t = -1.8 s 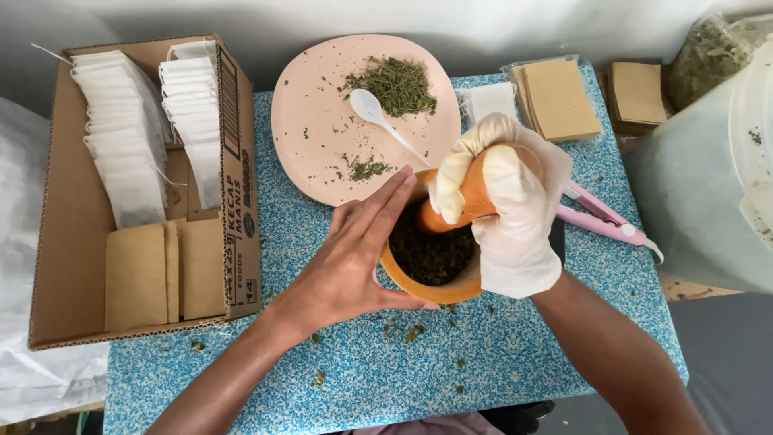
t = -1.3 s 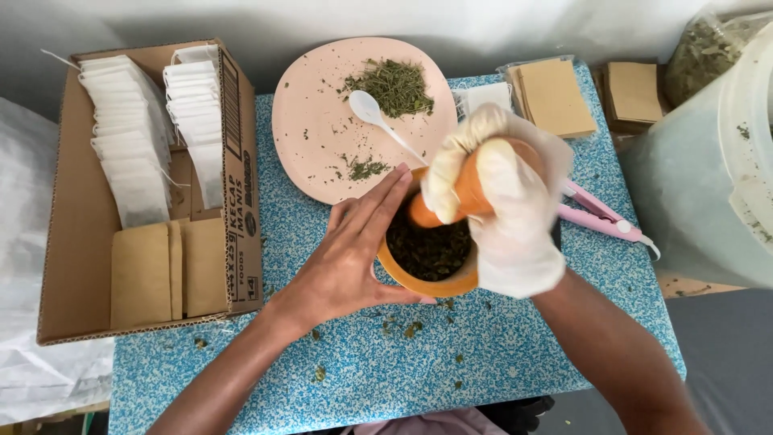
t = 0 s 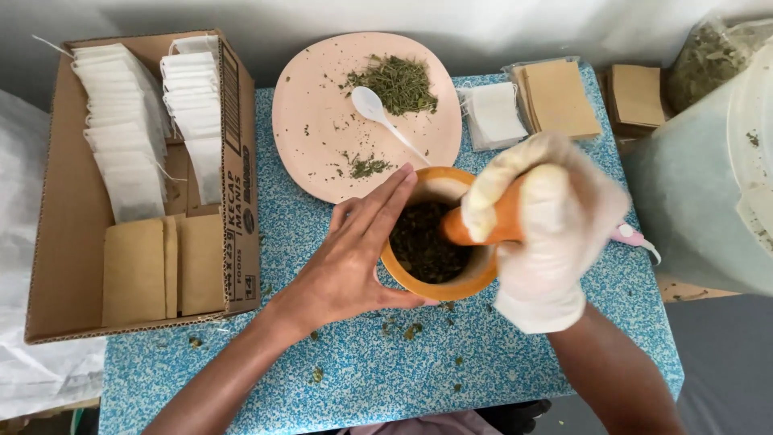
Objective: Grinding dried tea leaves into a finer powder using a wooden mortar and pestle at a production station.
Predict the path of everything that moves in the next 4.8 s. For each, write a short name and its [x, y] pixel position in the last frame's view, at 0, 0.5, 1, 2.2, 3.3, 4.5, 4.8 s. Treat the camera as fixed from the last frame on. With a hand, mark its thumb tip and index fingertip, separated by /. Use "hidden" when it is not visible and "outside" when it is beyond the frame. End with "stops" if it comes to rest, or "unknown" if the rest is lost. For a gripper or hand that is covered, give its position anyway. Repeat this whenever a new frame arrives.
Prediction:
wooden pestle: [501, 214] [484, 203] [483, 213] [482, 201] [484, 198] [495, 187] [483, 175]
left hand: [432, 313]/[407, 176] [437, 313]/[406, 183] [452, 308]/[410, 190] [430, 310]/[412, 181] [429, 309]/[410, 183] [438, 310]/[407, 182] [435, 312]/[405, 181]
right hand: [538, 181]/[476, 186] [516, 110]/[488, 157] [505, 153]/[466, 198] [492, 123]/[469, 191] [534, 117]/[496, 164] [504, 135]/[481, 153] [506, 78]/[476, 140]

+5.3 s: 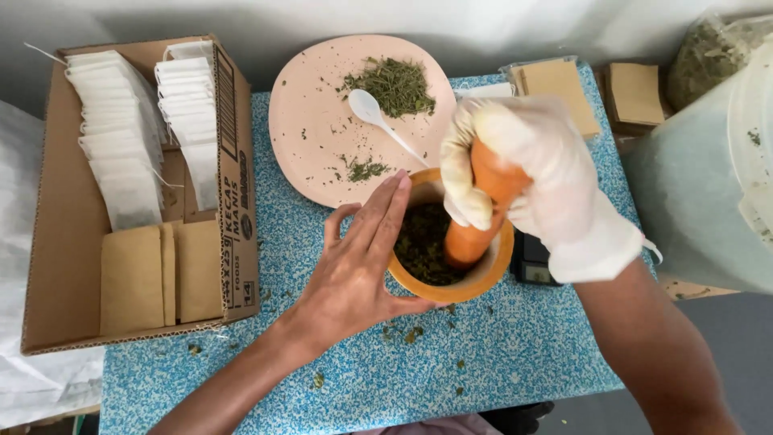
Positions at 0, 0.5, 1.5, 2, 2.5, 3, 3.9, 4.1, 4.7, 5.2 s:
wooden pestle: [486, 197] [492, 188] [465, 186] [482, 209] [488, 190] [463, 192] [452, 195] [451, 187] [464, 195] [461, 187]
right hand: [466, 111]/[463, 189] [506, 140]/[470, 166] [520, 76]/[477, 134] [448, 185]/[435, 222] [545, 127]/[482, 167] [450, 116]/[431, 187] [408, 126]/[411, 200] [423, 93]/[421, 160] [426, 102]/[425, 161] [514, 117]/[461, 167]

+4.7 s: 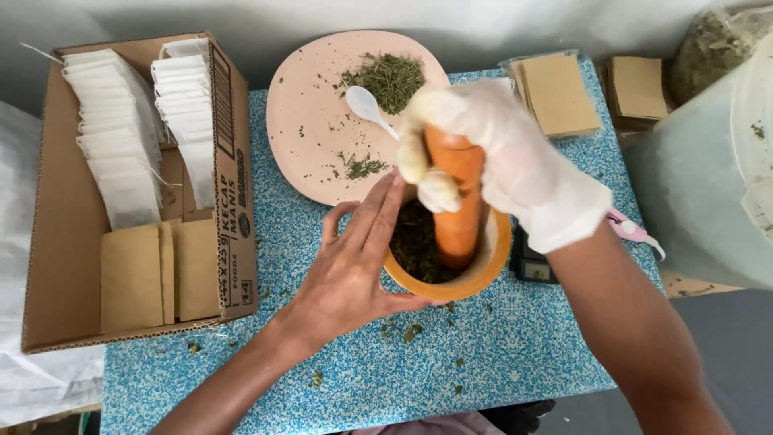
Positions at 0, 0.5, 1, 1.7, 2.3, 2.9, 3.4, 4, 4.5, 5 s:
wooden pestle: [457, 191] [453, 183] [513, 217] [502, 195] [466, 214] [461, 190] [471, 180] [463, 194] [472, 207] [466, 197]
left hand: [435, 313]/[393, 185] [442, 311]/[395, 183] [439, 310]/[398, 184] [436, 310]/[396, 183] [437, 310]/[395, 185] [439, 312]/[394, 182] [441, 305]/[397, 185] [439, 307]/[399, 187] [437, 303]/[398, 186] [439, 297]/[397, 186]
right hand: [417, 97]/[417, 157] [504, 111]/[453, 162] [529, 229]/[501, 224] [567, 128]/[507, 184] [488, 195]/[447, 210] [520, 132]/[470, 172] [521, 117]/[476, 154] [442, 181]/[422, 211] [485, 128]/[460, 185] [483, 154]/[447, 169]

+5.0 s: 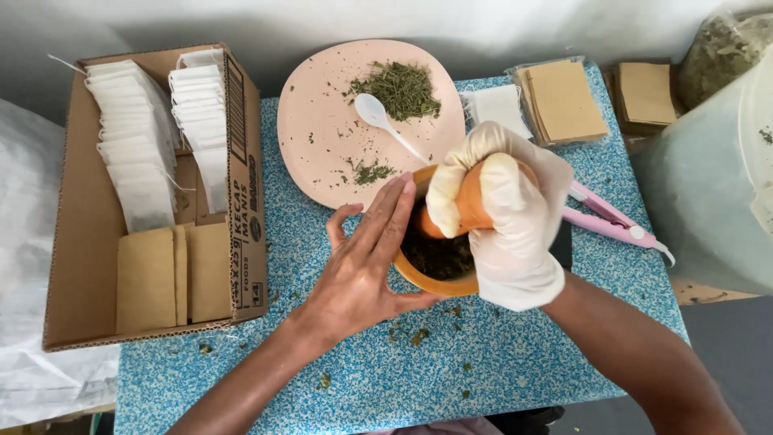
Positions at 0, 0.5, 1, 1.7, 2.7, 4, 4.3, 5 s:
wooden pestle: [475, 202] [499, 189] [515, 214] [505, 192] [467, 206] [516, 198] [499, 195] [486, 177]
right hand: [491, 161]/[455, 175] [572, 152]/[505, 159] [565, 173]/[516, 172] [543, 129]/[503, 170] [478, 133]/[448, 167] [533, 168]/[489, 167] [549, 149]/[491, 162] [544, 106]/[472, 148]

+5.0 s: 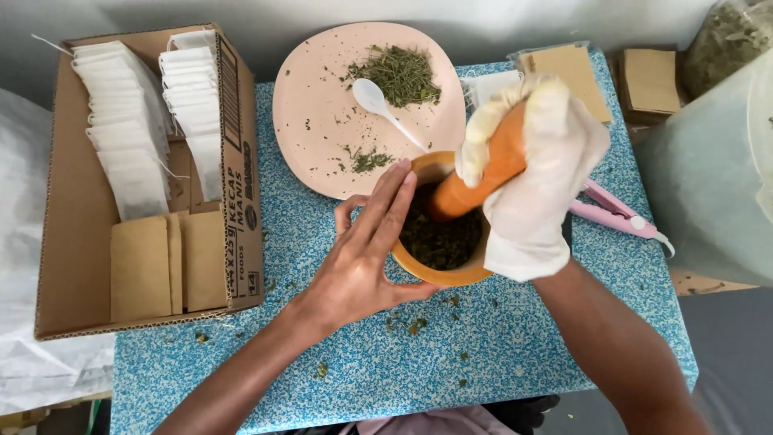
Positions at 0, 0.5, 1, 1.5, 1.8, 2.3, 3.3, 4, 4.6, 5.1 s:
wooden pestle: [489, 163] [514, 176] [475, 173] [495, 147] [483, 170] [489, 194] [480, 173] [482, 195] [481, 189] [483, 188]
left hand: [444, 291]/[407, 181] [443, 297]/[407, 180] [447, 294]/[408, 181] [445, 295]/[411, 182] [444, 298]/[409, 180] [443, 299]/[408, 182] [445, 297]/[407, 180] [451, 309]/[421, 162] [471, 306]/[409, 173] [453, 311]/[433, 155]
right hand: [553, 86]/[475, 133] [554, 86]/[515, 119] [532, 111]/[492, 123] [574, 73]/[526, 88] [549, 76]/[492, 116] [523, 134]/[486, 205] [553, 81]/[491, 130] [529, 123]/[479, 181] [536, 112]/[486, 158] [536, 111]/[489, 158]

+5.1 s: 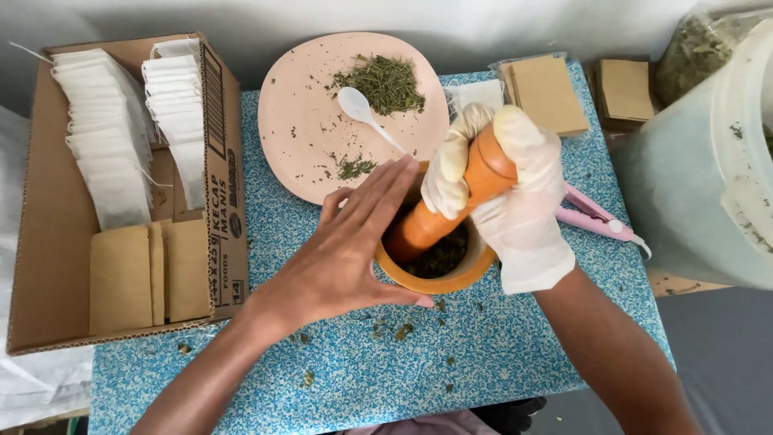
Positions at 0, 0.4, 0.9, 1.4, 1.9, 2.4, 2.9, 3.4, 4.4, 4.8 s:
wooden pestle: [457, 196] [456, 185] [458, 201] [473, 182] [491, 198] [493, 187] [471, 191] [479, 192] [470, 196] [482, 173]
left hand: [435, 317]/[411, 164] [449, 312]/[407, 169] [459, 306]/[412, 177] [451, 303]/[418, 174] [450, 302]/[403, 173] [449, 296]/[393, 175] [444, 303]/[394, 179] [449, 304]/[395, 174] [439, 296]/[384, 172] [450, 291]/[385, 174]
right hand: [503, 121]/[462, 166] [499, 122]/[446, 151] [531, 132]/[471, 172] [554, 119]/[492, 135] [553, 171]/[487, 175] [579, 162]/[503, 160] [534, 157]/[467, 176] [507, 151]/[472, 161] [526, 117]/[479, 142] [537, 92]/[478, 139]

